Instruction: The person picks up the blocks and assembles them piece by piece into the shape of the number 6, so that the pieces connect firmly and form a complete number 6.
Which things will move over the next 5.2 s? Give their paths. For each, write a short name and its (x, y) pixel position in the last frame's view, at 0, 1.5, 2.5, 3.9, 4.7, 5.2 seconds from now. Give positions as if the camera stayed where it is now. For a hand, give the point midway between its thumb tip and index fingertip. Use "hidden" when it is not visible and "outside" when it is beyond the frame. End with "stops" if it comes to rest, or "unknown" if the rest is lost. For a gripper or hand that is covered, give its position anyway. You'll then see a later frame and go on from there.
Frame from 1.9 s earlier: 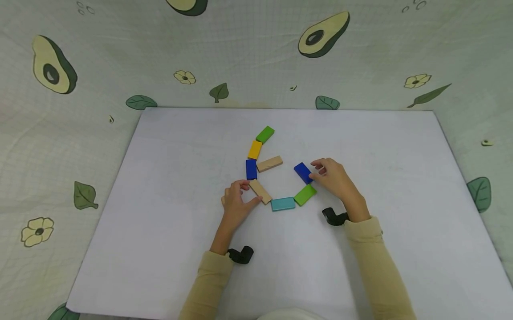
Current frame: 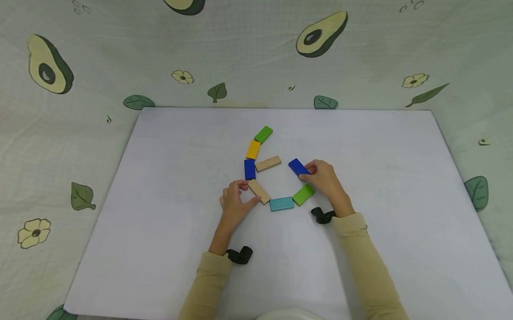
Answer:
right hand: (306, 173) (299, 171) (298, 172) (317, 194) (312, 198) (311, 199)

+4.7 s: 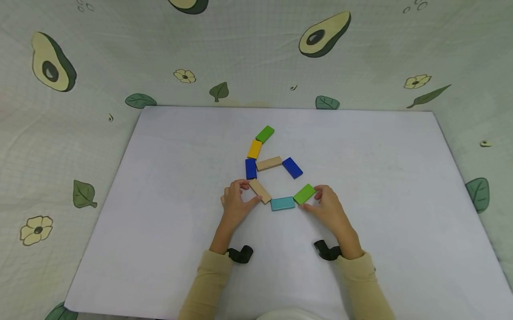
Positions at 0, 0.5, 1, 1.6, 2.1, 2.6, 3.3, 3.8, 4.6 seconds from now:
light green block: (305, 195) (303, 194) (302, 194) (298, 191) stops
right hand: (313, 198) (312, 199) (310, 199) (305, 194) (305, 192) (305, 191) (303, 196) (286, 205) (286, 205)

